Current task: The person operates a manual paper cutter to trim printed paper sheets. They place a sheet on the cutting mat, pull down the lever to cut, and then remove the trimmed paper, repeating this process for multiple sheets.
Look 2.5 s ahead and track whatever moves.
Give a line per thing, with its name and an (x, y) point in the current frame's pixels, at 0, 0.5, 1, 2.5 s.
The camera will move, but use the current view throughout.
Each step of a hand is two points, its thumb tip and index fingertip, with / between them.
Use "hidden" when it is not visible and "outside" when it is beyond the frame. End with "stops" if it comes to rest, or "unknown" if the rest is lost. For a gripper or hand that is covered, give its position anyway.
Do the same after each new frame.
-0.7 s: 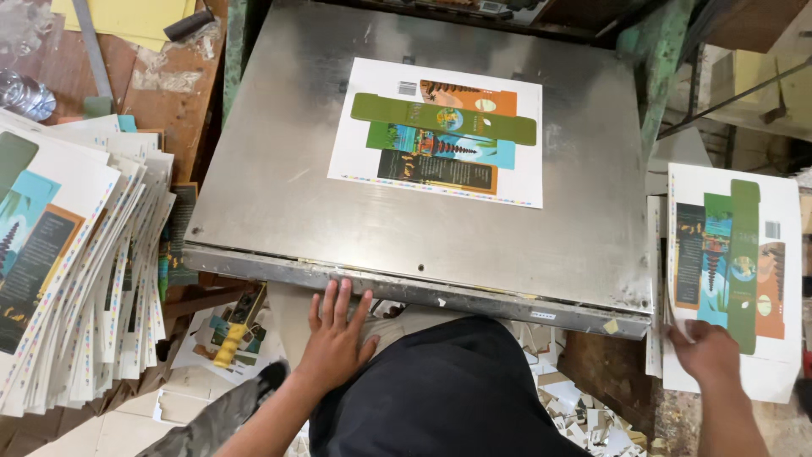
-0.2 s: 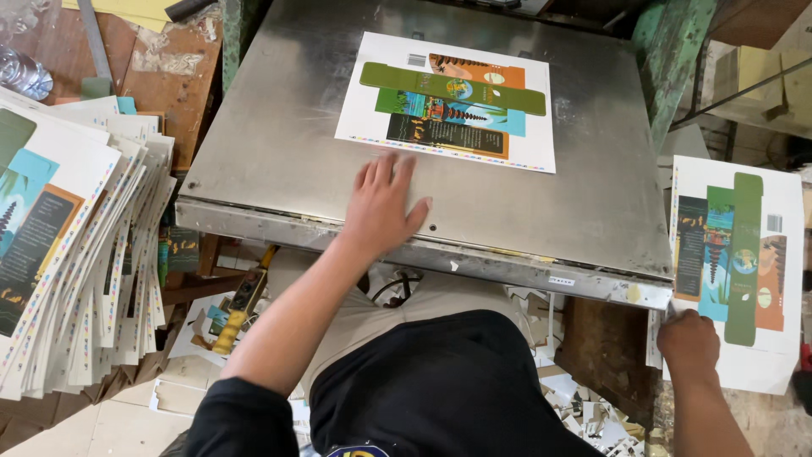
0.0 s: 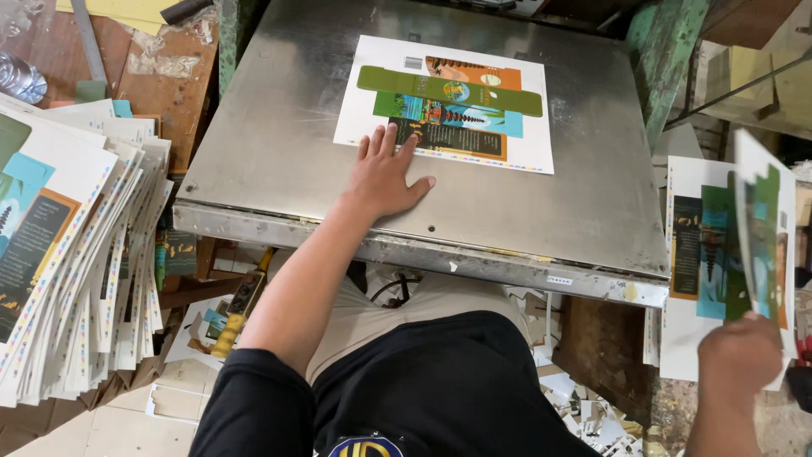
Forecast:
printed packaging sheet: (447, 103) (412, 223) (83, 187) (36, 213)
printed packaging sheet: (764, 241) (469, 125) (441, 103) (448, 103)
left hand: (434, 186)/(415, 141) (345, 274)/(366, 254) (0, 279)/(3, 248) (242, 304)/(244, 334)
right hand: (743, 327)/(742, 330) (555, 199)/(553, 182) (523, 177)/(522, 154) (529, 179)/(566, 134)

